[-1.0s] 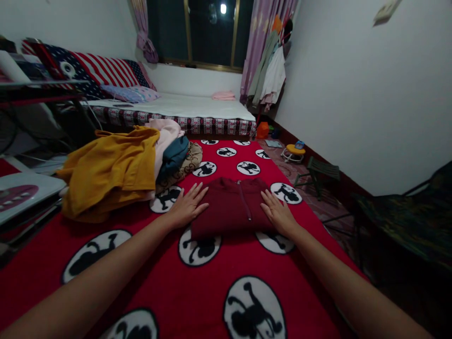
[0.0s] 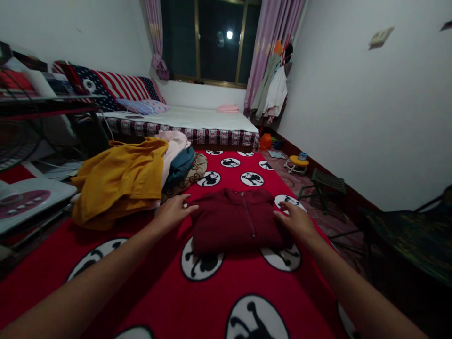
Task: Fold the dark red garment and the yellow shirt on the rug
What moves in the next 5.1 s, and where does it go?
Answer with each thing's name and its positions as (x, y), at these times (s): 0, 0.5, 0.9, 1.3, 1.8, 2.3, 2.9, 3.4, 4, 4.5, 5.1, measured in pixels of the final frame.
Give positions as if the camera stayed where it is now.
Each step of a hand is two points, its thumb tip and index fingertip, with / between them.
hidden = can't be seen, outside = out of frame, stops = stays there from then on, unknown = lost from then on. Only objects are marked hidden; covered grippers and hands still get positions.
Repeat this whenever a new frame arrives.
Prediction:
dark red zippered garment: (237, 221) (238, 223) (242, 217) (251, 149) (242, 160) stops
left hand: (198, 207)/(192, 199) (210, 208)/(208, 204) (217, 194)/(220, 195) (233, 143)/(232, 126) (232, 188)/(228, 179) (232, 218)/(226, 204) (228, 225)/(226, 212) stops
right hand: (274, 211)/(276, 206) (259, 209)/(266, 213) (269, 199)/(274, 205) (271, 146)/(276, 146) (257, 182)/(263, 176) (256, 205)/(262, 197) (257, 210)/(260, 201) stops

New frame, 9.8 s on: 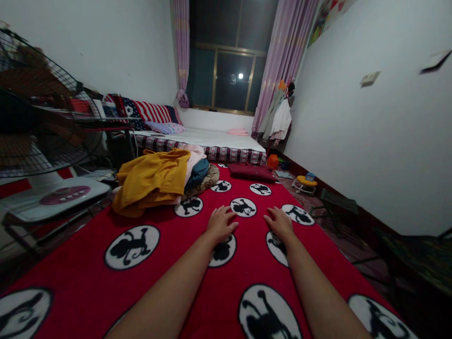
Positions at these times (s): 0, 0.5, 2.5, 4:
yellow shirt: (153, 179) (153, 179) hidden (249, 216)
right hand: (266, 215)/(268, 209) (264, 214)/(268, 209) (229, 214)/(226, 210) (275, 201)/(271, 206)

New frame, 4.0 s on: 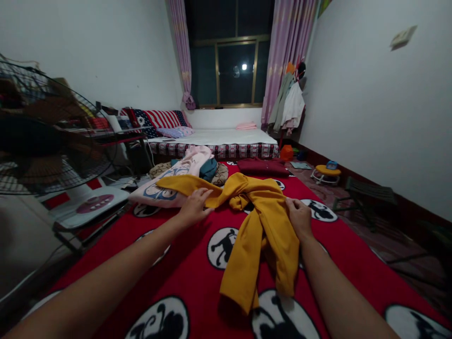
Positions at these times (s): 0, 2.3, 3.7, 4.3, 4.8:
yellow shirt: (258, 217) (301, 237) (264, 194) (266, 211) (267, 209)
left hand: (215, 210)/(216, 194) (220, 213)/(222, 205) (199, 132)/(205, 136) (252, 265)/(263, 237) (195, 220)/(199, 220)
right hand: (287, 198)/(284, 203) (376, 213)/(349, 209) (325, 157)/(323, 149) (279, 252)/(273, 235) (255, 247)/(252, 236)

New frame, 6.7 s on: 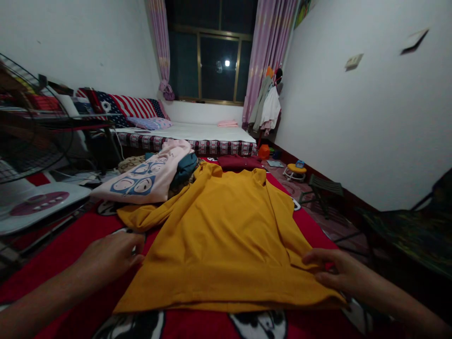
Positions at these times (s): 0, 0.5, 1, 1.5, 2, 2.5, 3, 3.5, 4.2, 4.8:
yellow shirt: (230, 240) (240, 236) (234, 227) (228, 225) (221, 227) (221, 224) (233, 242) (234, 244) (233, 238) (226, 234)
left hand: (146, 252)/(140, 254) (243, 209)/(241, 198) (244, 210)/(241, 198) (245, 209)/(241, 199) (244, 208)/(239, 199) (243, 209)/(239, 195) (239, 205)/(233, 193) (239, 206)/(236, 196) (189, 243)/(195, 244) (156, 193)/(149, 202)
right hand: (317, 277)/(305, 264) (264, 188)/(261, 180) (263, 178)/(265, 179) (238, 178)/(237, 178) (220, 178)/(218, 176) (211, 179)/(211, 176) (246, 192)/(246, 184) (260, 236)/(261, 225) (221, 211)/(220, 203) (221, 211)/(219, 205)

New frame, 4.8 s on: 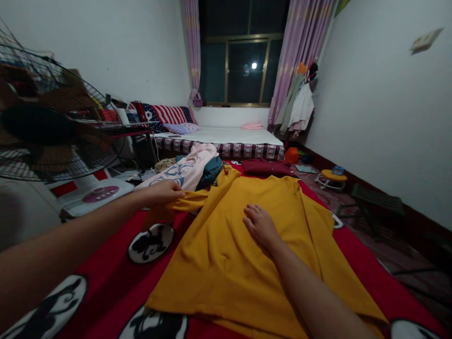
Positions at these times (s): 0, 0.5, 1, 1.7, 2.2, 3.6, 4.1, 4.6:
yellow shirt: (251, 245) (259, 252) (262, 249) (259, 251) (271, 242) (270, 228) (272, 244) (277, 249)
left hand: (185, 195)/(178, 202) (250, 126)/(241, 126) (209, 225)/(211, 208) (196, 254)/(191, 261) (256, 279)/(244, 274) (259, 217)/(252, 203) (248, 205)/(253, 204) (236, 199)/(236, 196)
right hand: (245, 218)/(243, 212) (238, 225)/(235, 226) (240, 222)/(235, 223) (237, 184)/(244, 190) (265, 179)/(262, 178) (256, 181)/(258, 181) (243, 190)/(242, 185) (243, 246)/(239, 246)

